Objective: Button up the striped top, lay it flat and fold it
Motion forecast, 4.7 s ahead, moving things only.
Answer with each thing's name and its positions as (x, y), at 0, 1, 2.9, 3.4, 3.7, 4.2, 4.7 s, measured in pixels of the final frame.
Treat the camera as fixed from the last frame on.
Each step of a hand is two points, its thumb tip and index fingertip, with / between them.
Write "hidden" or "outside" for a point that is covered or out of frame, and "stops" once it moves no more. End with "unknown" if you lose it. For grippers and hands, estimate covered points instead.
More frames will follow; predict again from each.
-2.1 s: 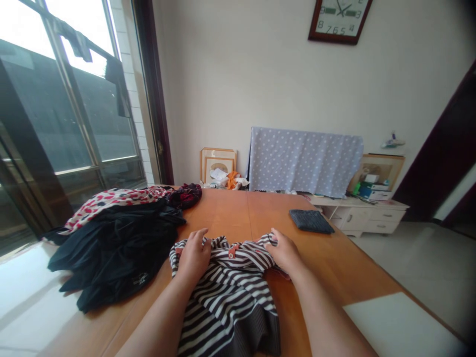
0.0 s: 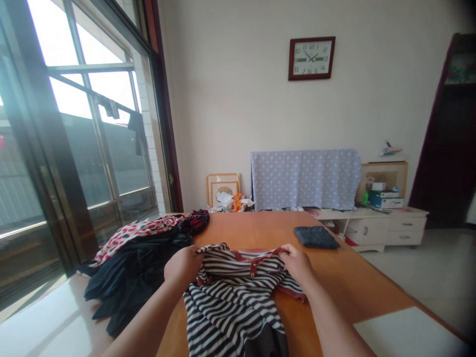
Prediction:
black and white striped top with orange trim: (235, 300) (237, 289) (234, 257) (236, 258) (236, 281) (239, 291) (231, 291)
right hand: (283, 256)/(279, 255) (315, 230)/(315, 217) (269, 281)/(273, 269) (297, 266)/(293, 257) (307, 315)/(305, 310) (325, 339)/(327, 348) (279, 324)/(279, 330)

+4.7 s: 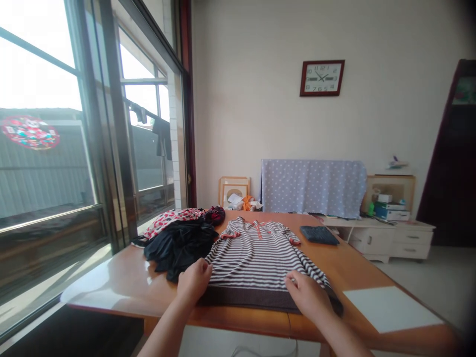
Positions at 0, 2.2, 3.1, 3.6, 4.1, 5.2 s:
left hand: (211, 265)/(207, 273) (218, 227)/(215, 226) unknown
right hand: (289, 280)/(289, 285) (270, 261)/(269, 265) stops

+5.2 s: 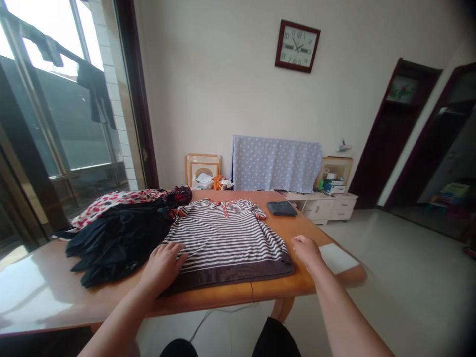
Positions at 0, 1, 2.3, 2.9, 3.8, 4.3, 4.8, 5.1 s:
left hand: (186, 255)/(185, 249) (189, 271)/(182, 251) (225, 285)/(228, 277) (236, 280)/(239, 275) (243, 274)/(247, 274) (240, 281)/(246, 282) (242, 278)/(245, 284) (242, 278)/(244, 285)

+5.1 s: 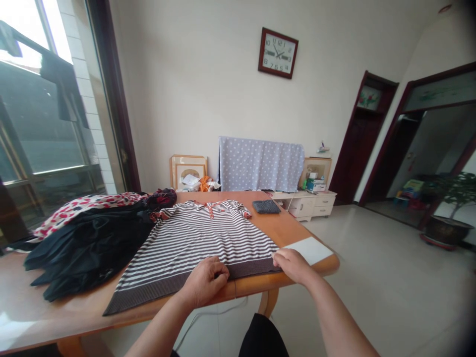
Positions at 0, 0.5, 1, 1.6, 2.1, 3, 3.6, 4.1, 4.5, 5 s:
left hand: (224, 276)/(227, 283) (226, 274)/(227, 282) (216, 270)/(213, 285) (172, 293)/(178, 295) (169, 299)/(179, 290) (157, 294)/(157, 303) (121, 286)/(113, 292) (108, 289)/(107, 293) (122, 279)/(126, 274) unknown
right hand: (276, 256)/(275, 268) (264, 260)/(269, 273) (251, 259)/(261, 268) (220, 279)/(217, 285) (198, 282)/(197, 287) (194, 290)/(184, 294) (188, 297)/(180, 295) (187, 298)/(181, 294) (187, 298)/(181, 292) (218, 252)/(213, 253)

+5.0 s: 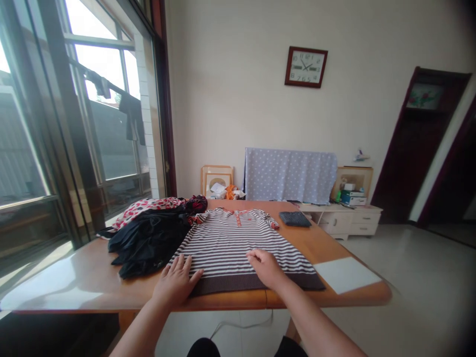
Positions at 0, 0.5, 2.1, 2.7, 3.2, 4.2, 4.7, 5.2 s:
black and white striped top with orange trim: (237, 246) (237, 246) (237, 246) (237, 246) (237, 246) (239, 239) stops
right hand: (250, 257)/(245, 258) (270, 266)/(277, 254) (271, 266)/(275, 252) (289, 239)/(287, 244) (278, 222)/(282, 226) (290, 210)/(291, 210) (291, 213)/(292, 211) (293, 213)/(295, 210)

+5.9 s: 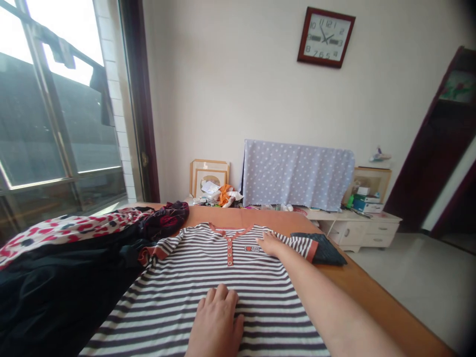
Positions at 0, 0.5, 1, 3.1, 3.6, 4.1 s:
black and white striped top with orange trim: (227, 292) (227, 292) (227, 292) hidden (226, 305) (226, 318)
right hand: (257, 238)/(263, 233) (259, 231)/(264, 227) (280, 231)/(278, 238) unknown

